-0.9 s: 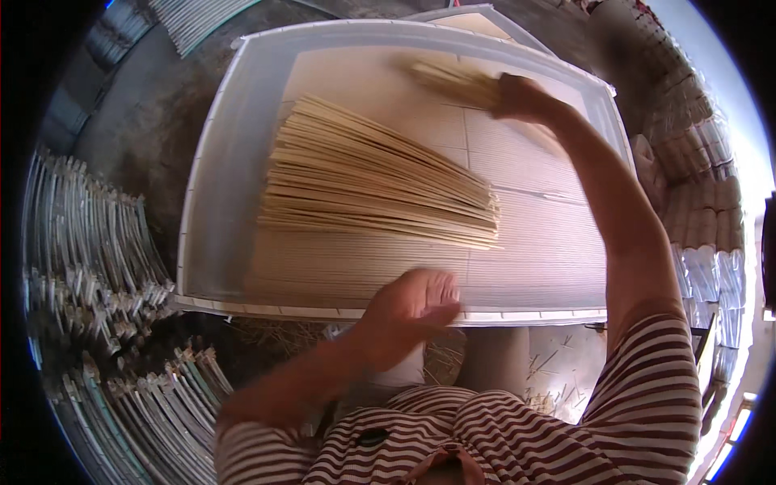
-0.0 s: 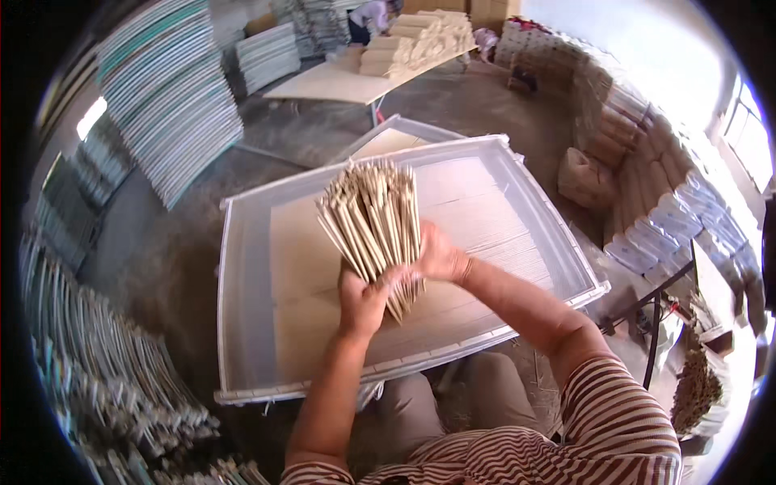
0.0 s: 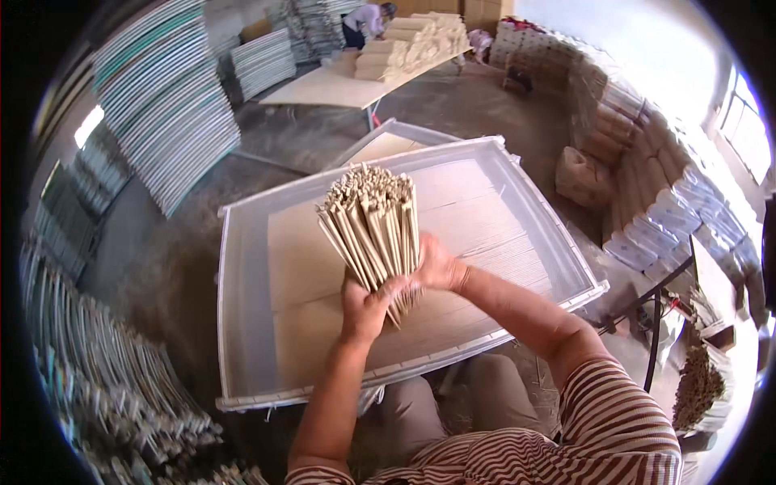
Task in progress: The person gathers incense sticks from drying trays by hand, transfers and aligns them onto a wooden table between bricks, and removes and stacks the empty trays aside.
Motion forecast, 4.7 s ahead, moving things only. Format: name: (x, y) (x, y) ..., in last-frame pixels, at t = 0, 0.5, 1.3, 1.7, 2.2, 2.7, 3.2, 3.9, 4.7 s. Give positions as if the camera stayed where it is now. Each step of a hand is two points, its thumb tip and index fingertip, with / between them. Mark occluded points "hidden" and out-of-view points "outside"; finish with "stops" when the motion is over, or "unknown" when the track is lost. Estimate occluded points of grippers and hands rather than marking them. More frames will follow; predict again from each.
bundle of incense sticks: (376, 236) (545, 376) hidden hidden hidden hidden hidden hidden hidden
white-framed mesh drying tray: (400, 258) (400, 258) (400, 258) (400, 258) (385, 262) (353, 241) hidden hidden hidden
left hand: (400, 273)/(380, 247) (497, 323)/(504, 308) outside/(678, 471) (565, 456)/(568, 431) (390, 413)/(398, 402) (398, 380)/(415, 360) unknown
right hand: (388, 288)/(382, 227) (502, 418)/(515, 349) unknown

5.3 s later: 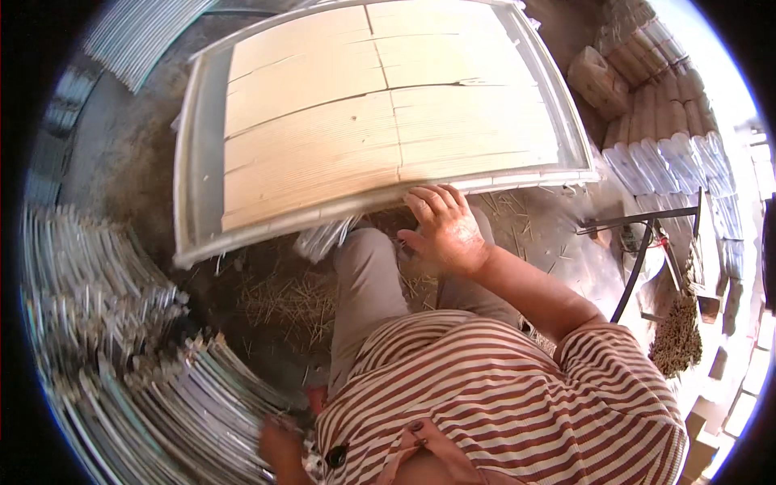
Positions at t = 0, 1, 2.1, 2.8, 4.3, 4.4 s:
batch of tan incense sticks: (309, 119) (309, 119) (309, 119) (309, 119) (297, 99) (299, 96)
batch of tan incense sticks: (467, 91) (467, 91) (467, 91) (449, 80) (444, 66) (447, 66)
left hand: (277, 415)/(271, 416) (399, 181)/(385, 137) (396, 176)/(383, 135) (399, 177)/(383, 137) (385, 141)/(370, 63) (382, 141)/(372, 61)
right hand: (406, 233)/(408, 194) (467, 74)/(467, 72) (546, 97)/(547, 89) (503, 85)/(509, 70) (382, 54)/(394, 48) (396, 46)/(409, 36)

